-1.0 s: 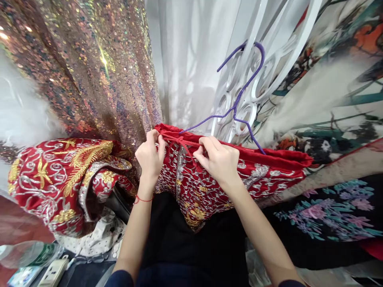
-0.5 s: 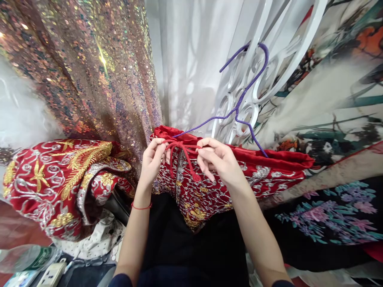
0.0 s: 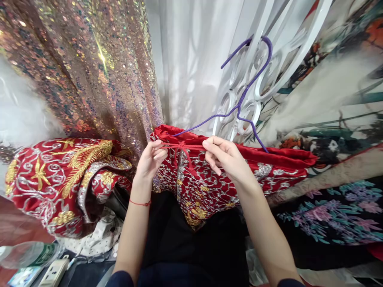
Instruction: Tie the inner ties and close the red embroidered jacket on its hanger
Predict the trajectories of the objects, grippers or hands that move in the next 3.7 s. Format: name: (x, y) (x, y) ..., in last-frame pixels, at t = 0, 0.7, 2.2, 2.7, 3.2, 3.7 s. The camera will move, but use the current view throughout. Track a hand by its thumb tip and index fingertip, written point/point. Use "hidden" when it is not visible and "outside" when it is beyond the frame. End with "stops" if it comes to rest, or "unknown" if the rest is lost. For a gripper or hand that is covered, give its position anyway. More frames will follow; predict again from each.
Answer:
red and gold embroidered jacket: (67, 182) (67, 182) (67, 182) (70, 181) (73, 200) (112, 196)
left hand: (161, 140)/(149, 151) (159, 141)/(162, 130) (155, 191)/(167, 177) (57, 221)/(38, 203) outside/(19, 241) outside
right hand: (202, 141)/(208, 154) (245, 151)/(246, 149) (230, 160)/(245, 136) (68, 266)/(70, 250) (66, 235)/(48, 226) (96, 191)/(97, 169)

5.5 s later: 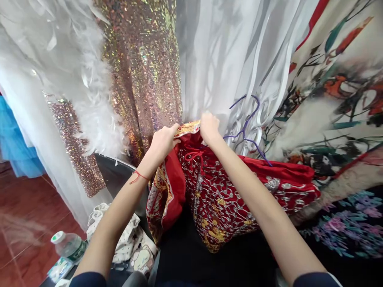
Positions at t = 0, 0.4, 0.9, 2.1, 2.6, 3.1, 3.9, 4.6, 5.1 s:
red and gold embroidered jacket: (168, 179) (171, 184) (181, 188) (208, 192) (206, 185) (197, 175) (182, 177) (184, 185) (179, 178)
left hand: (180, 140)/(177, 129) (189, 133)/(182, 140) (208, 147)/(200, 151) (235, 144)/(228, 143) (222, 214)/(201, 194) (202, 171)/(186, 165) (178, 151)/(175, 147) (182, 154)/(174, 153) (181, 151)/(182, 145)

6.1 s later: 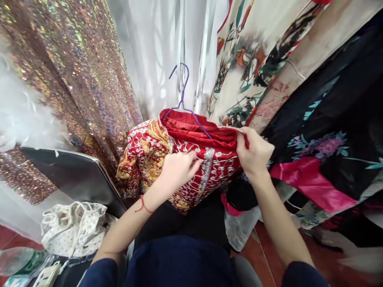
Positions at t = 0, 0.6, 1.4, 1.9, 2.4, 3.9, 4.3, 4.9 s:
red and gold embroidered jacket: (153, 151) (167, 144) (180, 147) (182, 157) (186, 158) (182, 155) (181, 154) (185, 152)
red embroidered drawstring skirt: (203, 167) (202, 160) (181, 158) stops
left hand: (201, 160)/(192, 160) (217, 136)/(214, 131) (212, 160)/(204, 160) (194, 166)/(195, 160) unknown
right hand: (239, 133)/(236, 131) (260, 117)/(255, 119) (210, 172)/(207, 175) (198, 138)/(204, 145) (211, 123)/(221, 133) (233, 153)/(234, 151) (182, 151)/(179, 148) (178, 169)/(182, 175)

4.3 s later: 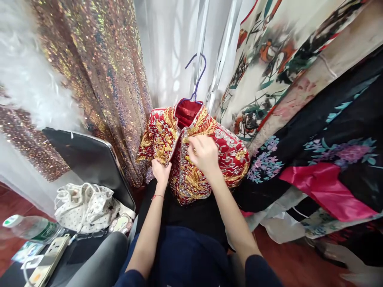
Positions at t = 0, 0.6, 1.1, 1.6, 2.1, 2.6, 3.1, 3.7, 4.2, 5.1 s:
red and gold embroidered jacket: (189, 147) (193, 146) (194, 144) (192, 140) (194, 143) (194, 145) (195, 144) (196, 141) (196, 138) (199, 144)
left hand: (168, 163)/(164, 163) (184, 173)/(183, 174) (170, 122)/(164, 123) (164, 97)/(160, 102) (158, 110)/(147, 122) (156, 134)/(149, 130) (172, 180)/(173, 181) (180, 187)/(177, 189) (183, 187)/(182, 186) (186, 185)/(183, 189)
right hand: (191, 143)/(189, 140) (186, 162)/(188, 168) (174, 179)/(177, 179) (182, 187)/(181, 189) (197, 177)/(195, 179) (187, 184)/(187, 184) (188, 190)/(187, 191) (193, 188)/(190, 188) (189, 188)/(186, 188) (187, 189)/(189, 186)

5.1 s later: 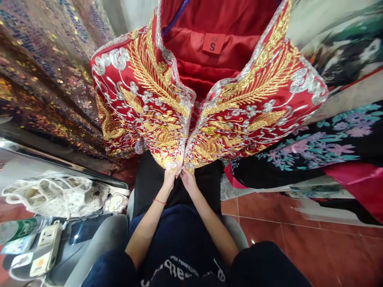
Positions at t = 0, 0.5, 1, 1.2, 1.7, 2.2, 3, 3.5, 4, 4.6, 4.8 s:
red and gold embroidered jacket: (197, 108) (198, 109) (192, 105) (191, 102) (190, 104) (189, 103) (192, 110) (192, 115) (189, 114) (189, 124) (190, 124)
left hand: (182, 165)/(178, 168) (182, 164)/(177, 169) (184, 166)/(180, 169) (183, 162)/(179, 159) (183, 165)/(178, 162) (176, 166)/(177, 168) (180, 169)/(179, 168) (180, 164)/(180, 160) (180, 165)/(181, 164) (185, 165)/(186, 164) (186, 166)/(186, 164)
right hand: (182, 167)/(185, 162) (183, 166)/(186, 161) (184, 165)/(186, 163) (183, 164)/(187, 161) (182, 163)/(181, 166) (174, 171)/(175, 168) (180, 158)/(176, 164) (179, 166)/(179, 171) unknown

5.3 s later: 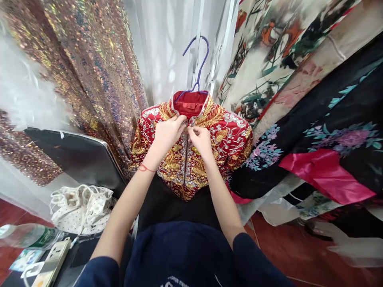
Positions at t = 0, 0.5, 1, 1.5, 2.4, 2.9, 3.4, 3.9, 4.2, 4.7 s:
red and gold embroidered jacket: (189, 143) (188, 145) (190, 144) (189, 149) (190, 152) (191, 150) (189, 148) (191, 147) stops
left hand: (183, 125)/(184, 119) (178, 114)/(172, 105) (162, 97)/(162, 102) (161, 111)/(152, 122) (159, 116)/(151, 126) (160, 118)/(152, 127) (162, 119)/(155, 128) stops
right hand: (188, 127)/(186, 137) (199, 126)/(199, 132) (229, 107)/(230, 115) (224, 121)/(240, 130) (227, 121)/(237, 130) (218, 132)/(227, 125) (195, 136)/(194, 136) (196, 131)/(195, 139) (196, 136)/(196, 144) (196, 137)/(195, 144)

